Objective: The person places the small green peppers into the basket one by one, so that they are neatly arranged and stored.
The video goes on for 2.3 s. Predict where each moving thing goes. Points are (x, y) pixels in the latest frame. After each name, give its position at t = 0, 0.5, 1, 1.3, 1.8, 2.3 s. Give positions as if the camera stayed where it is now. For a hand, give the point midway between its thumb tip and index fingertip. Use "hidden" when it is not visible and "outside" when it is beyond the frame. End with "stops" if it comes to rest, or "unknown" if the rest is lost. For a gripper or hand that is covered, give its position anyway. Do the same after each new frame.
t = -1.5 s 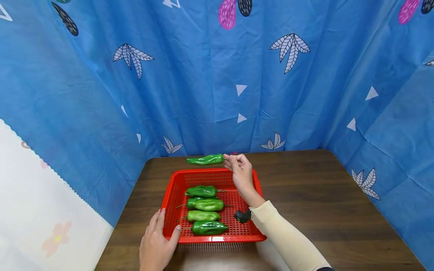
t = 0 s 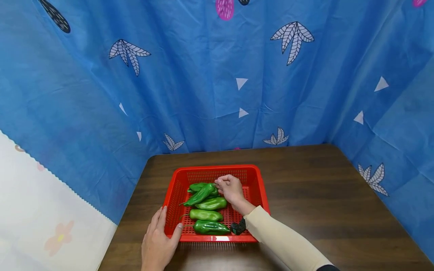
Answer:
right hand: (217, 181) (216, 184) (215, 184) (215, 183) (219, 176) (234, 164)

